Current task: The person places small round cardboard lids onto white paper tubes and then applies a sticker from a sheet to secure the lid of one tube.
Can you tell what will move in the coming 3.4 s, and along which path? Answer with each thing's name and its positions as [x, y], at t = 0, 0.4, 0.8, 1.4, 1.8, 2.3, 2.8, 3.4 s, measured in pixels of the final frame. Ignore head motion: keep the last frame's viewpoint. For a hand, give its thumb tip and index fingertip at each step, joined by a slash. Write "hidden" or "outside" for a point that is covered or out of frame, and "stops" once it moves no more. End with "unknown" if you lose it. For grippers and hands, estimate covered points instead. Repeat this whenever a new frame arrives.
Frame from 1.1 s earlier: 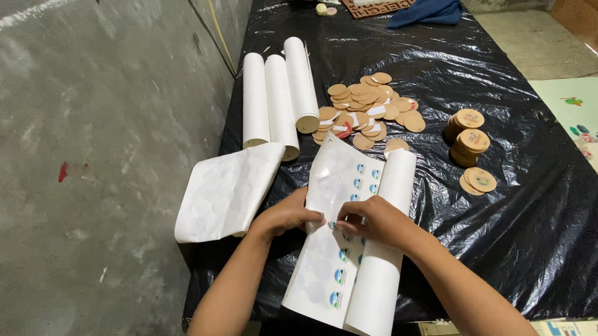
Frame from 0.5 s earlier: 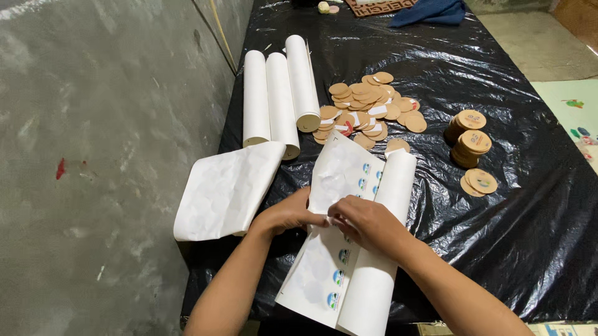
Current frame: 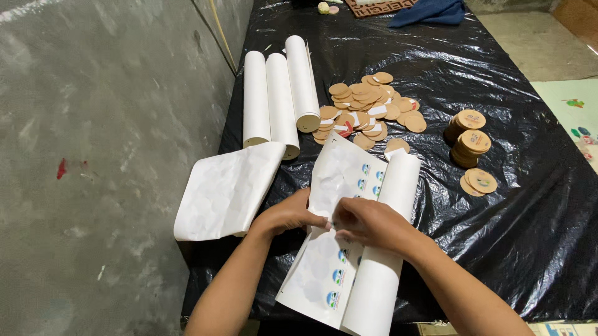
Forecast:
rolled white sticker sheet: [358, 241] [357, 241] [357, 237] [360, 243] [340, 246] [347, 248] [347, 246] [339, 250]
small round clear sticker: [335, 224] [333, 222] [338, 205] [393, 157] [418, 144] [404, 110] [417, 96] [338, 185]
left hand: [334, 226]/[334, 200] [336, 232]/[338, 199] [337, 225]/[323, 176] [326, 227]/[346, 210] [335, 221]/[332, 206] [341, 239]/[340, 197] [341, 240]/[339, 192] [332, 196]/[330, 174]
right hand: [339, 235]/[341, 218] [342, 219]/[333, 215] [344, 205]/[335, 198] [397, 154]/[404, 143] [420, 145]/[431, 141] [387, 152]/[400, 117] [383, 151]/[413, 101] [345, 186]/[362, 137]

